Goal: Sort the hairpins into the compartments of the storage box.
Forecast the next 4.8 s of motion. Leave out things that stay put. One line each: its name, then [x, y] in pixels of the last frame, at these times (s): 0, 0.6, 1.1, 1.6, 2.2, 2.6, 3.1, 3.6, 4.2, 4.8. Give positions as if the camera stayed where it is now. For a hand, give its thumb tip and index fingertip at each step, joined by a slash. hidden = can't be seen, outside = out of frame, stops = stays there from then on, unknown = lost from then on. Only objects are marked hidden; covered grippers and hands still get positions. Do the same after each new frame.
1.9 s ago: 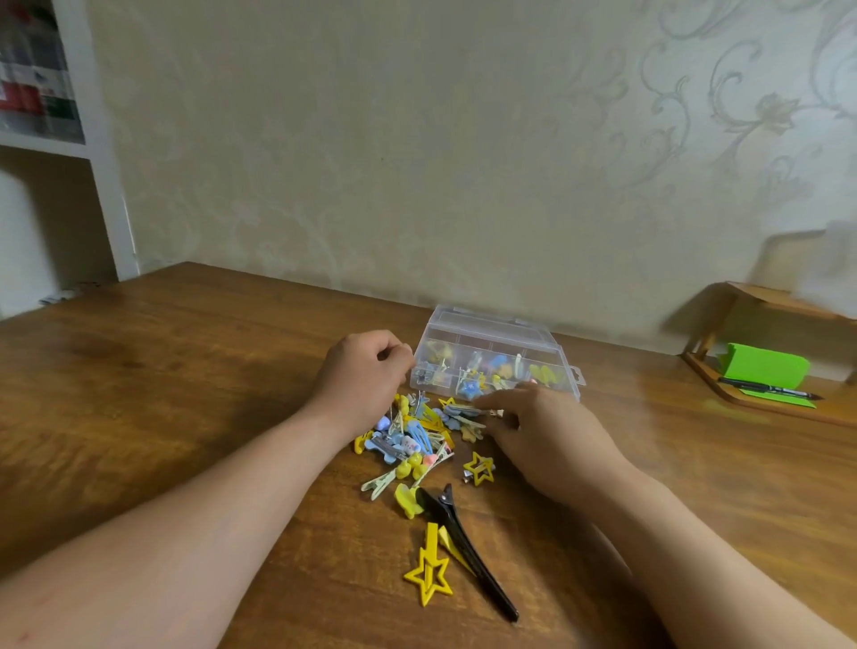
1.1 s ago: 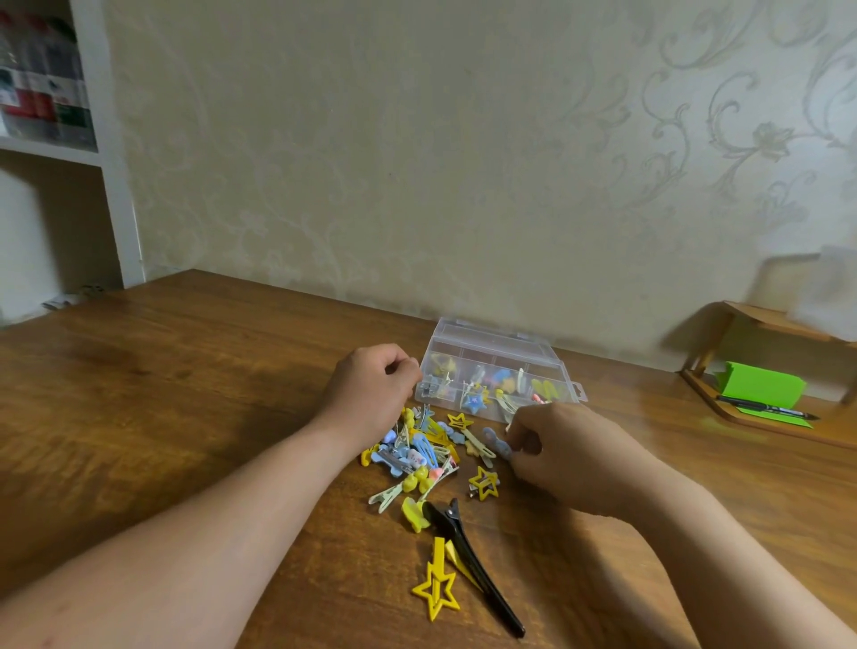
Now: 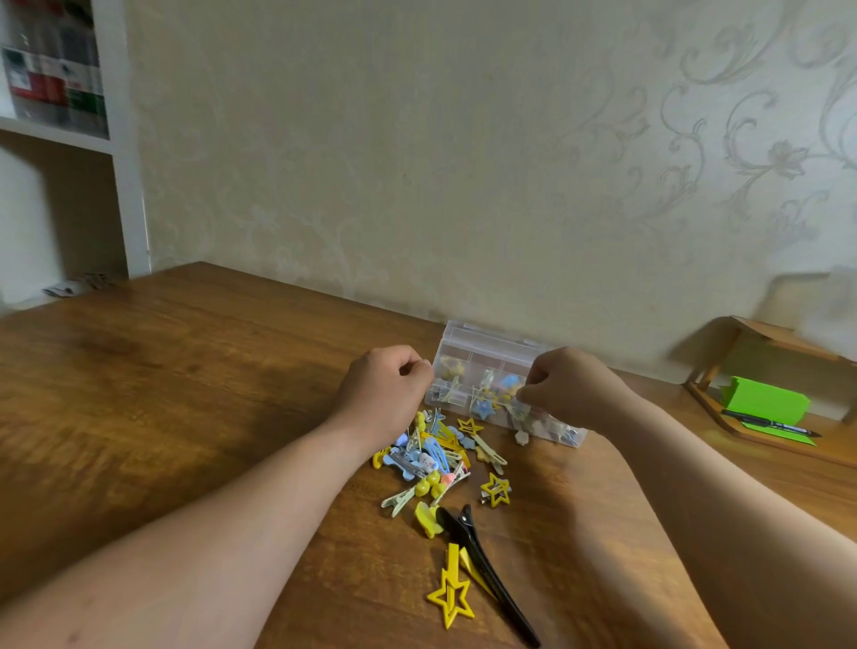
pale green alligator clip: [490, 452] [490, 452] [490, 440] [501, 448] [523, 364] hidden hidden hidden hidden hidden
small yellow hollow star clip: [497, 490] [497, 490] [497, 490] [497, 490] [497, 490] [497, 490] [497, 490] [497, 490] [495, 489] [531, 439]
right hand: [525, 393]/[533, 397] [511, 412]/[512, 422] [486, 443]/[498, 445] [511, 452]/[511, 455] [523, 366]/[530, 362] [488, 382]/[497, 379] [480, 386]/[490, 386] [529, 382]/[533, 394] [497, 493]/[496, 477] [577, 404]/[574, 404]

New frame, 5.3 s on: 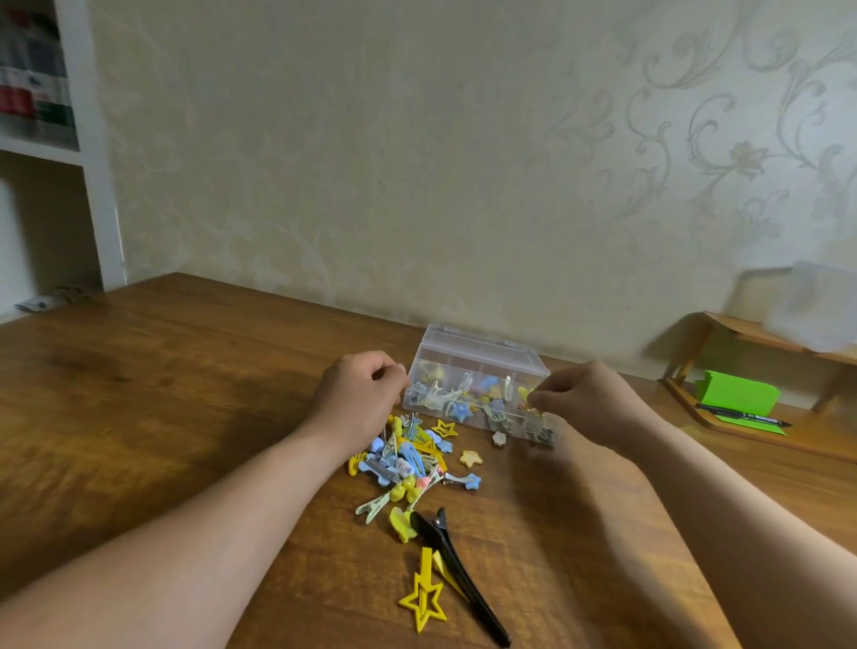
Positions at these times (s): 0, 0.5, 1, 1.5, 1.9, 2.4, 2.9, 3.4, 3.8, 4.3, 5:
small yellow hollow star clip: [532, 408] [519, 427] stops
right hand: [532, 394]/[533, 404] [545, 382]/[540, 401] [473, 451]/[461, 436] [475, 434]/[477, 450] [534, 361]/[525, 366] [530, 375]/[527, 380] [534, 356]/[525, 361] [494, 438]/[486, 439] [472, 458]/[470, 463] [464, 486]/[461, 470] [476, 482]/[481, 476]

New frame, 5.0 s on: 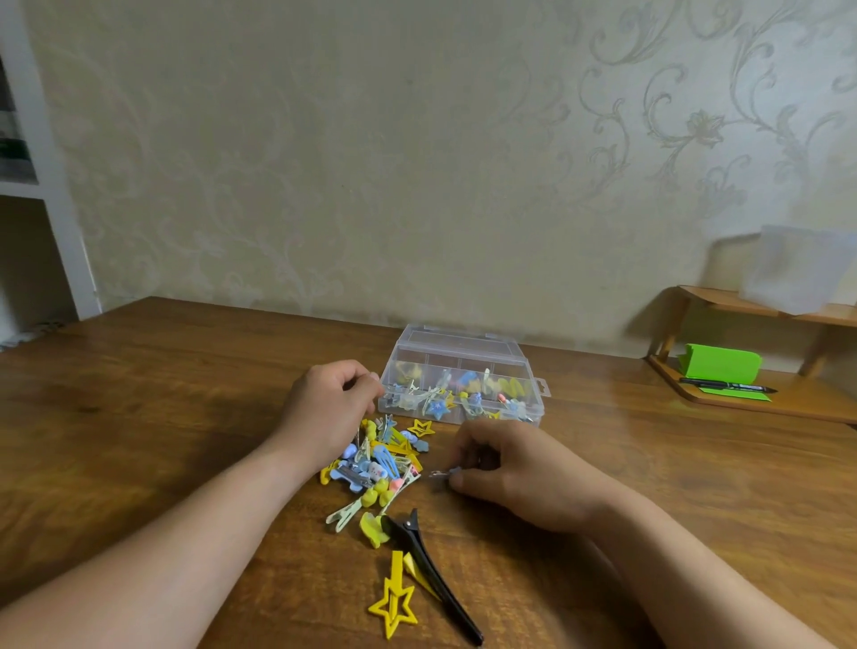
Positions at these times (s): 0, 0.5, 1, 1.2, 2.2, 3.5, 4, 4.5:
blue star alligator clip: [446, 472] [495, 372] [432, 356] hidden hidden hidden hidden hidden
small pink hair clip: hidden hidden hidden hidden hidden [431, 457] [467, 433] [513, 349]
left hand: [376, 375]/[383, 399] [368, 372]/[374, 397] [365, 368]/[370, 395] [364, 368]/[370, 394] [360, 364]/[374, 390] [371, 372]/[381, 396] stops
right hand: [450, 479]/[455, 473] [493, 385]/[487, 375] [437, 347]/[431, 346] [439, 358]/[430, 361] [444, 437]/[433, 438] [435, 455]/[423, 440] [471, 416]/[469, 431] [514, 341]/[520, 345]

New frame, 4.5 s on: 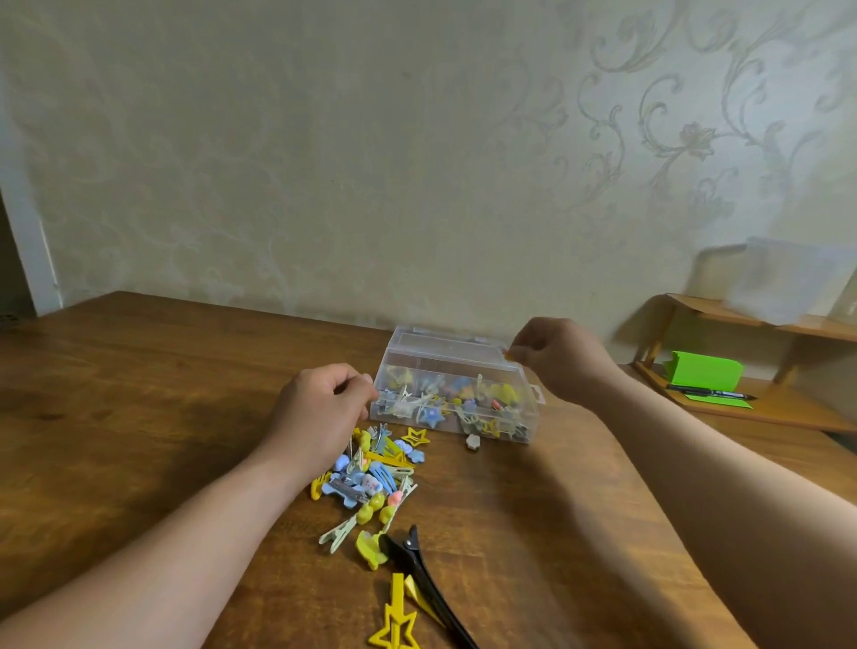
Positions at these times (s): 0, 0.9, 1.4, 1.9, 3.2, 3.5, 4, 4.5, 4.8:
small yellow hollow star clip: [415, 438] [415, 438] [415, 438] [415, 437] [465, 409] [477, 342] hidden hidden hidden
right hand: [510, 347]/[516, 351] [509, 350]/[506, 358] [453, 434]/[446, 440] [436, 439]/[411, 417] [471, 408]/[467, 414] [483, 338]/[482, 349] [475, 363]/[470, 371] [442, 401]/[432, 400] [429, 442]/[418, 437]

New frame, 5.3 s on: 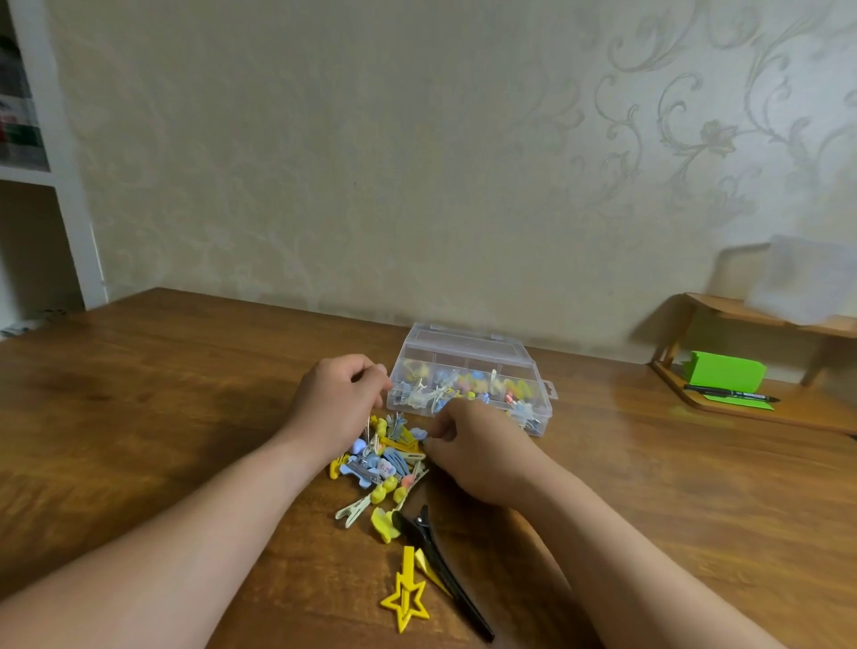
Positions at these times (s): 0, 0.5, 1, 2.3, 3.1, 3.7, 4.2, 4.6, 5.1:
blue flower hair clip: [420, 435] [440, 438] [442, 415] hidden hidden hidden hidden hidden hidden
small white flower clip: [484, 432] [484, 432] [484, 432] [484, 432] [484, 432] [488, 440] [517, 401] [539, 372] [455, 346]
right hand: [429, 438]/[432, 441] [438, 439]/[438, 432] [451, 429]/[448, 427] [420, 361]/[417, 361] [501, 408]/[488, 409] [485, 434]/[486, 443] [509, 387]/[503, 403] [550, 361]/[542, 377] [462, 341]/[458, 349]

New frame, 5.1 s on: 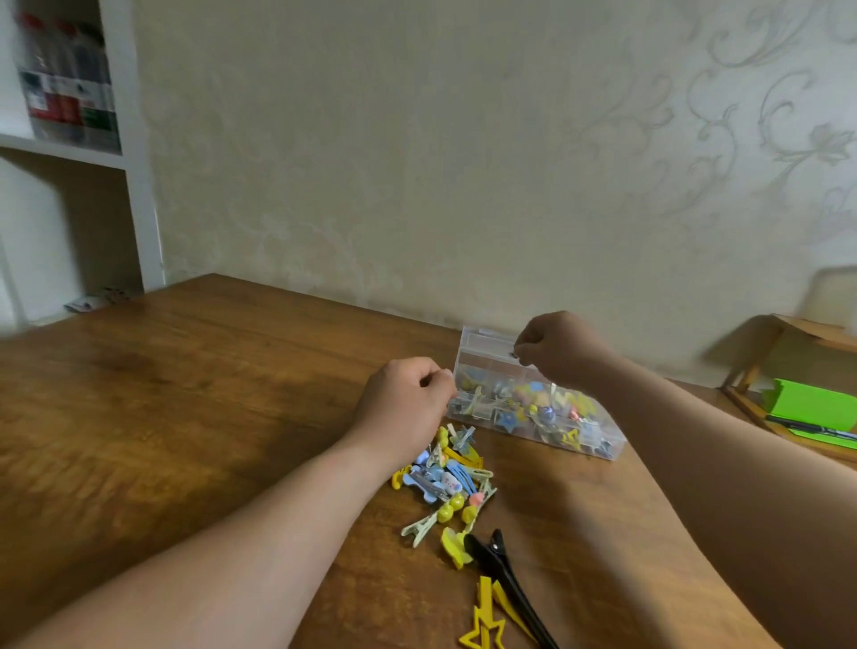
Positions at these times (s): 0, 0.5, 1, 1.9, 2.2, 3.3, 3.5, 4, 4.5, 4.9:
pale green clip with yellow ornament: [478, 474] [478, 474] [478, 474] [486, 464] [488, 461] [567, 374] [564, 365] [582, 407] hidden hidden
light blue snap clip: [461, 476] [461, 476] [461, 476] [461, 476] [472, 469] [501, 478] stops
right hand: [524, 350]/[520, 358] [515, 371]/[521, 375] [554, 388]/[545, 398] [484, 464]/[489, 474] [512, 449]/[509, 461] [597, 357]/[597, 366] [592, 344]/[592, 353] [588, 380]/[583, 386] [571, 377]/[557, 380] [563, 365]/[549, 368]

